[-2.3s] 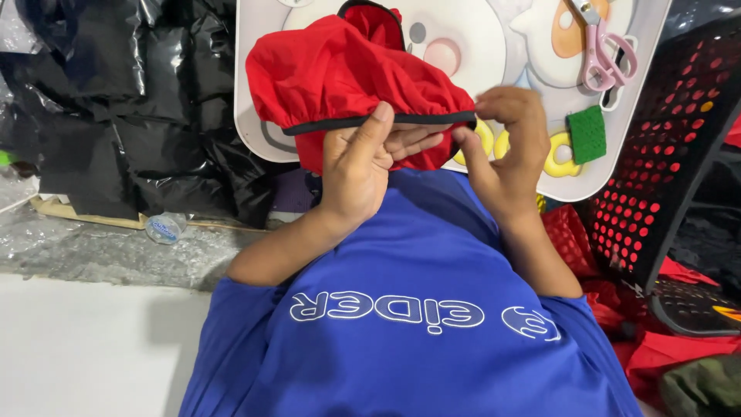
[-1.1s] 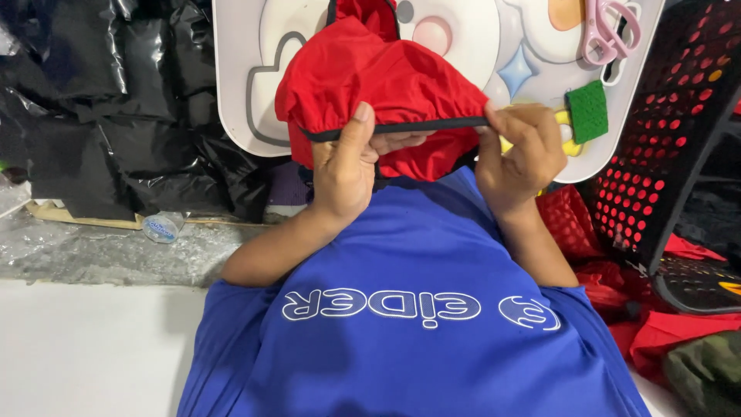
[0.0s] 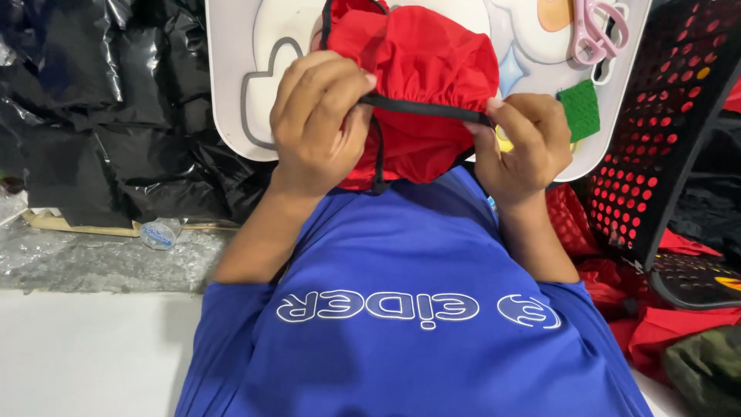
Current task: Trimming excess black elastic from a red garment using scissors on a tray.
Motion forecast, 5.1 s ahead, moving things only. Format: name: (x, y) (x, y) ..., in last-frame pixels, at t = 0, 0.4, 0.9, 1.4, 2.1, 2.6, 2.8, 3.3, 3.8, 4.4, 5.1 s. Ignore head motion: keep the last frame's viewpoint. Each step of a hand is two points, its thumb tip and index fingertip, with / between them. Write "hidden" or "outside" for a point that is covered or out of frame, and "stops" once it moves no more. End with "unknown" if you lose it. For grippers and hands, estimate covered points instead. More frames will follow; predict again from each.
red garment with black elastic trim: (411, 90) (400, 108) (400, 111) (404, 104) (403, 96) (386, 94) (387, 94) (385, 88) (370, 72) (384, 79) (381, 84)
left hand: (345, 79)/(369, 81) (333, 71)/(338, 76) (338, 60)/(336, 94) (372, 89)/(373, 92) (367, 99)/(360, 119) (317, 75)/(326, 117) (321, 84)/(327, 118) (371, 100)/(370, 114) (388, 109)/(392, 142) (363, 77)/(377, 87) (363, 86)/(359, 110)
right hand: (477, 116)/(497, 102) (555, 92)/(550, 99) (545, 88)/(542, 97) (521, 89)/(525, 88) (511, 103)/(517, 113) (540, 118)/(544, 120) (547, 125)/(549, 134) (518, 111)/(524, 118) (447, 125)/(447, 140) (491, 112)/(495, 109) (518, 89)/(520, 100)

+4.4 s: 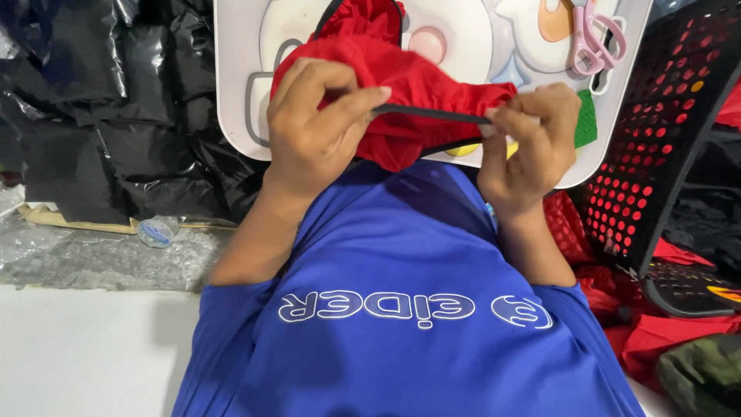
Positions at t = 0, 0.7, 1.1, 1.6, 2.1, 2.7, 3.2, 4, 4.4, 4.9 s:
red garment with black elastic trim: (391, 83) (387, 89) (392, 73) (416, 78) (408, 79) (417, 84) (398, 77) (402, 78) (392, 73) (380, 62)
left hand: (370, 82)/(384, 91) (371, 90)/(365, 114) (405, 103)/(400, 94) (411, 131)/(413, 126) (382, 118)/(382, 114) (391, 97)/(390, 101) (411, 119)/(396, 120) (393, 102)/(368, 98) (440, 174)/(423, 114) (395, 122)/(393, 117)
right hand: (495, 118)/(498, 116) (521, 97)/(522, 108) (469, 99)/(504, 86) (518, 108)/(512, 95) (511, 95)/(507, 85) (508, 105)/(508, 100) (459, 111)/(466, 106) (486, 125)/(486, 120) (486, 126)/(484, 119) (470, 113)/(474, 113)

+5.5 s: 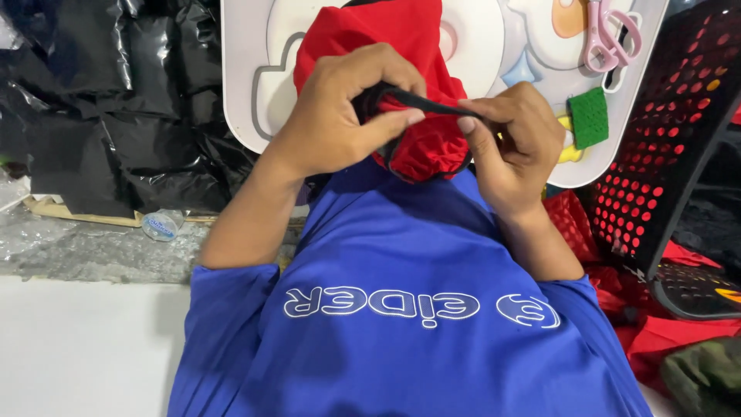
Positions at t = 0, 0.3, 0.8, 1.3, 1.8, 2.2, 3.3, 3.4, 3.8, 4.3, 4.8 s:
red garment with black elastic trim: (399, 58) (424, 80) (403, 51) (400, 61) (401, 61) (402, 61) (395, 52) (395, 47) (394, 42) stops
pink-handled scissors: (607, 35) (607, 35) (607, 35) (607, 35) (607, 35) (603, 18) (548, 96) (521, 120) (500, 125) (490, 126) (493, 122)
left hand: (423, 114)/(408, 100) (392, 57)/(381, 96) (421, 92)/(413, 114) (401, 93)/(405, 120) (417, 105)/(397, 124) (428, 115)/(409, 124) (440, 99)/(441, 89) (441, 97)/(442, 88) (436, 86)/(439, 76) (421, 91)/(430, 76) (426, 83)/(427, 75)
right hand: (464, 112)/(464, 105) (479, 119)/(474, 117) (491, 132)/(486, 129) (447, 127)/(466, 114) (606, 59)/(603, 51) (608, 43)/(613, 30) (507, 177)/(533, 135) (487, 177)/(510, 142) (475, 188)/(510, 141) (479, 179)/(515, 149) (503, 160)/(514, 151)

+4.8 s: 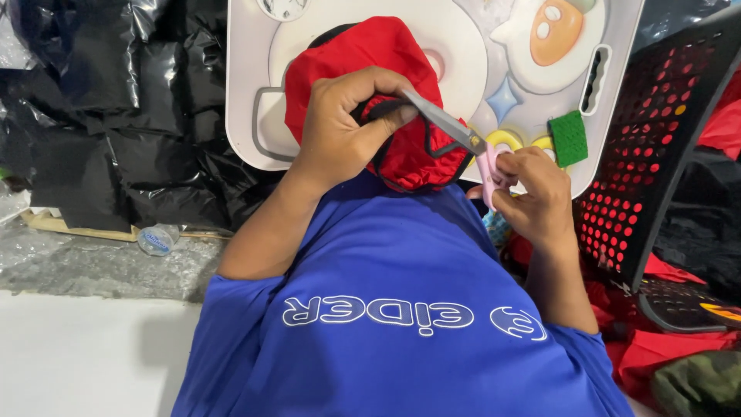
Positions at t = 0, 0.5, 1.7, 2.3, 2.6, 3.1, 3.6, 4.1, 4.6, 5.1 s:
red garment with black elastic trim: (382, 72) (396, 106) (398, 106) (399, 106) (398, 107) (397, 106) (404, 105) (417, 95) (411, 78) (402, 77)
pink-handled scissors: (477, 144) (487, 147) (505, 129) (486, 131) (501, 133) (486, 132) (492, 134) (572, 97) (560, 51) (548, 42)
left hand: (414, 108)/(414, 101) (398, 86)/(394, 95) (396, 89)/(405, 85) (398, 97)/(404, 85) (395, 94)/(407, 80) (396, 99)/(407, 86) (402, 98)/(413, 91) (418, 98)/(415, 96) (425, 107)/(424, 108) (416, 116)/(410, 137)
right hand: (488, 179)/(497, 171) (474, 172)/(516, 167) (484, 170)/(522, 173) (485, 159)/(517, 163) (487, 171)/(528, 172) (488, 159)/(518, 165) (501, 153)/(519, 154) (517, 146)/(553, 145) (540, 95)/(557, 101) (544, 75)/(558, 90)

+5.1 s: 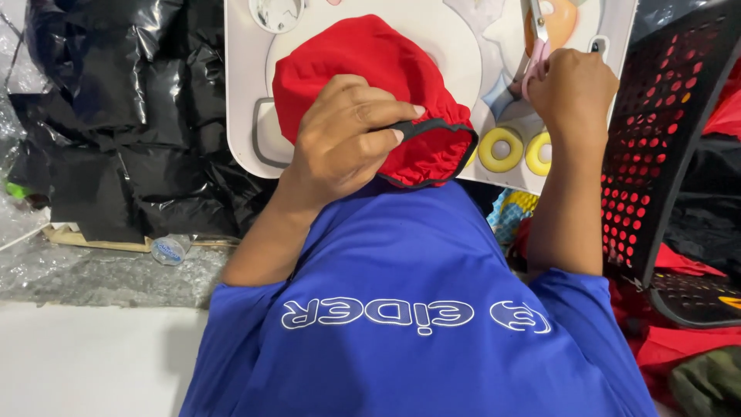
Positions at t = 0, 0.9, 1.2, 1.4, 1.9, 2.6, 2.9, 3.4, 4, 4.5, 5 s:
red garment with black elastic trim: (382, 81) (367, 77) (359, 79) (355, 80) (354, 76) (353, 79) (354, 80) (352, 81) (357, 78) (355, 78) (369, 80)
pink-handled scissors: (540, 37) (557, 27) (559, 99) (522, 147) (496, 159) (493, 156) (492, 156) (506, 152) (480, 155) (504, 150) (548, 52)
left hand: (399, 119)/(394, 140) (390, 123)/(384, 147) (382, 124)/(378, 149) (375, 126)/(374, 150) (390, 128)/(377, 144) (392, 122)/(380, 139) (390, 120)/(376, 140) (392, 115)/(384, 126) (383, 120)/(375, 124) (393, 113)/(385, 120) (405, 120)/(404, 121)
right hand: (541, 70)/(556, 84) (539, 80)/(555, 76) (504, 149)/(556, 132) (492, 186)/(539, 159) (491, 183)/(535, 168) (492, 176)/(529, 169) (491, 175)/(528, 171) (484, 188)/(535, 167) (476, 184)/(517, 170) (488, 172)/(533, 173) (547, 96)/(563, 100)

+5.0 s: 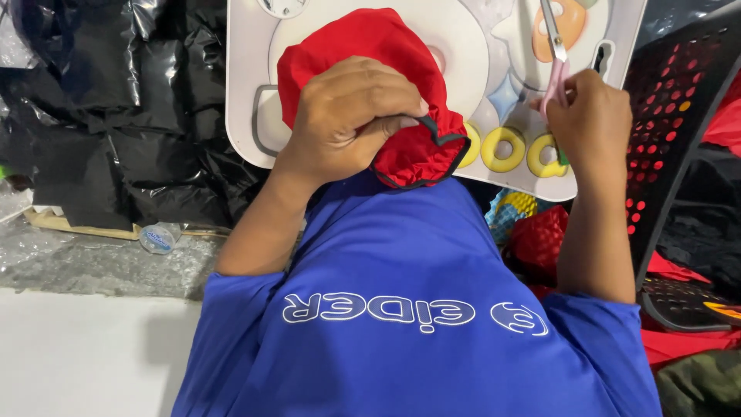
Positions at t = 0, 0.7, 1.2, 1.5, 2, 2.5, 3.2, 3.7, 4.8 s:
red garment with black elastic trim: (388, 67) (397, 72) (393, 86) (407, 92) (411, 95) (394, 74) (392, 80) (417, 76) (388, 66)
left hand: (422, 111)/(422, 113) (430, 109)/(430, 105) (435, 111)/(433, 106) (407, 96)/(416, 98) (399, 93)/(392, 105) (422, 122)/(415, 122) (436, 155)/(425, 153) (410, 84)/(411, 62) (402, 87)/(369, 48)
right hand: (554, 97)/(570, 101) (537, 100)/(556, 95) (473, 109)/(467, 117) (488, 105)/(488, 119) (484, 110)/(484, 126) (455, 119)/(470, 105) (496, 109)/(500, 80) (473, 129)/(488, 126) (422, 121)/(437, 111)

